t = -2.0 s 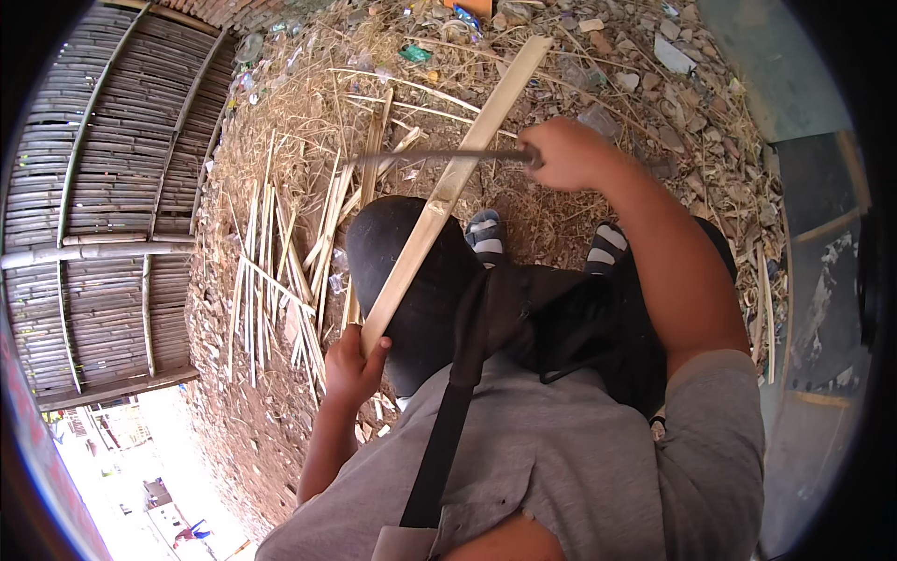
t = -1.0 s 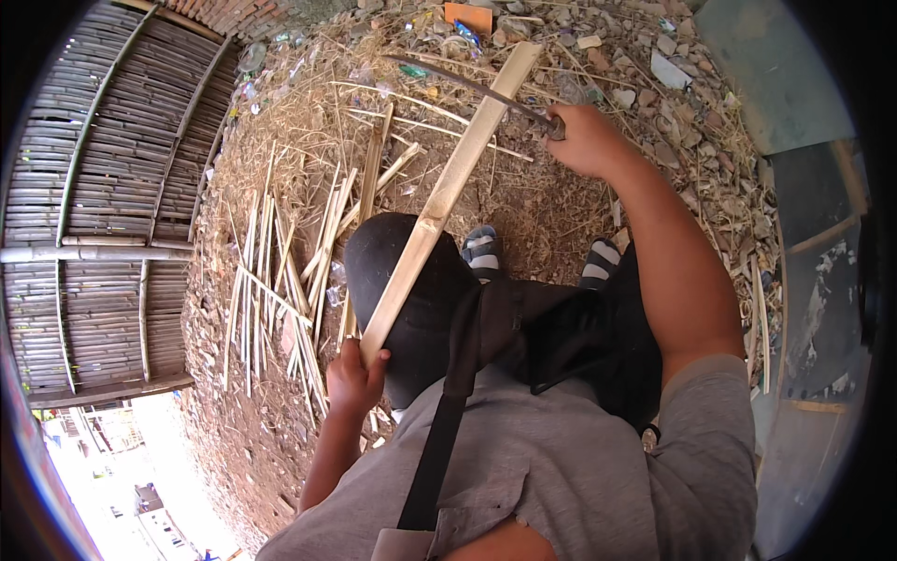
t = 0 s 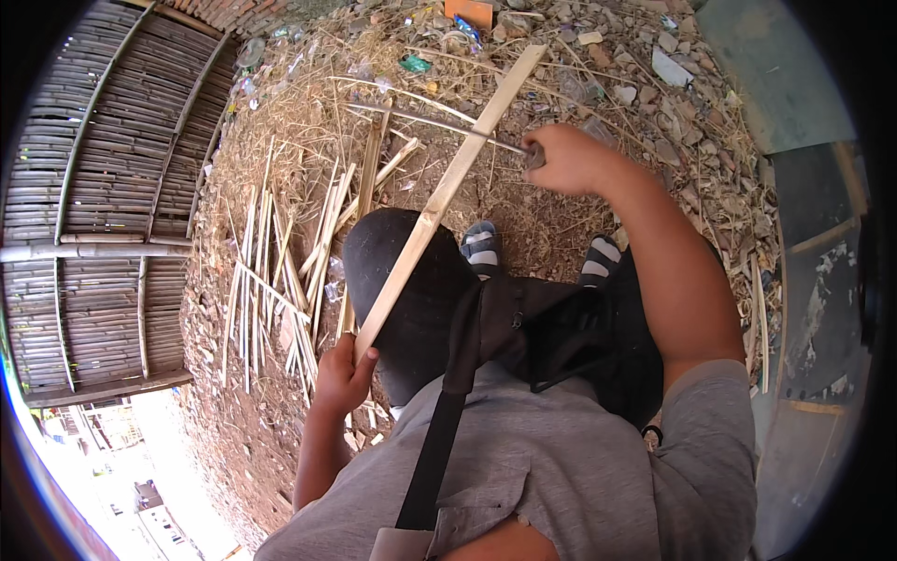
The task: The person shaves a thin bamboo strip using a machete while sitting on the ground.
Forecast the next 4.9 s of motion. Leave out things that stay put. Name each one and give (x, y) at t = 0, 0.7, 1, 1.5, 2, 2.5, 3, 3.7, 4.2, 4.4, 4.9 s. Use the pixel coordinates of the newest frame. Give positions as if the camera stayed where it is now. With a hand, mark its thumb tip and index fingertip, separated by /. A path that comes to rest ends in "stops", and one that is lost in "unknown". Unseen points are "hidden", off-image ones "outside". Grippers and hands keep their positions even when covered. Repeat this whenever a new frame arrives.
machete: (446, 126) (436, 188) (434, 165) (414, 211) (414, 204) (445, 159) (455, 131) (432, 148) (423, 192) (437, 163) (462, 124)
right hand: (530, 179)/(529, 160) (533, 204)/(521, 182) (535, 189)/(532, 175) (513, 218)/(507, 196) (509, 215)/(509, 190) (529, 193)/(531, 175) (532, 185)/(536, 167) (511, 199)/(513, 163) (511, 221)/(512, 191) (525, 195)/(525, 173) (532, 176)/(533, 151)

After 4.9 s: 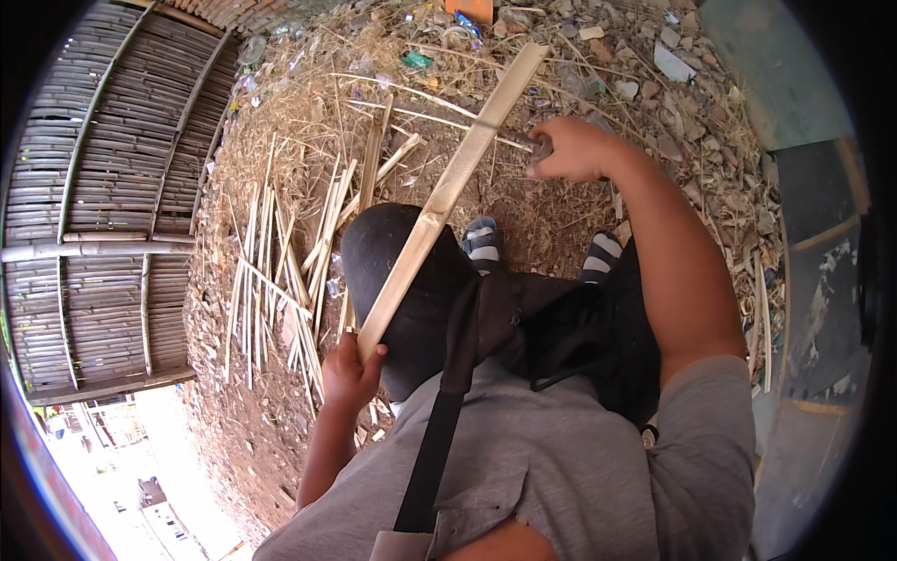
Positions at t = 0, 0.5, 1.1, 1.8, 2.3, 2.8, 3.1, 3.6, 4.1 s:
machete: (460, 118) (437, 137) (414, 167) (450, 118) (459, 108) (445, 118) (434, 183) (442, 152) (447, 121)
right hand: (530, 170)/(531, 145) (521, 185)/(521, 161) (514, 191)/(511, 178) (529, 171)/(531, 151) (532, 170)/(539, 149) (536, 169)/(537, 148) (523, 197)/(521, 174) (529, 185)/(529, 168) (533, 175)/(532, 153)

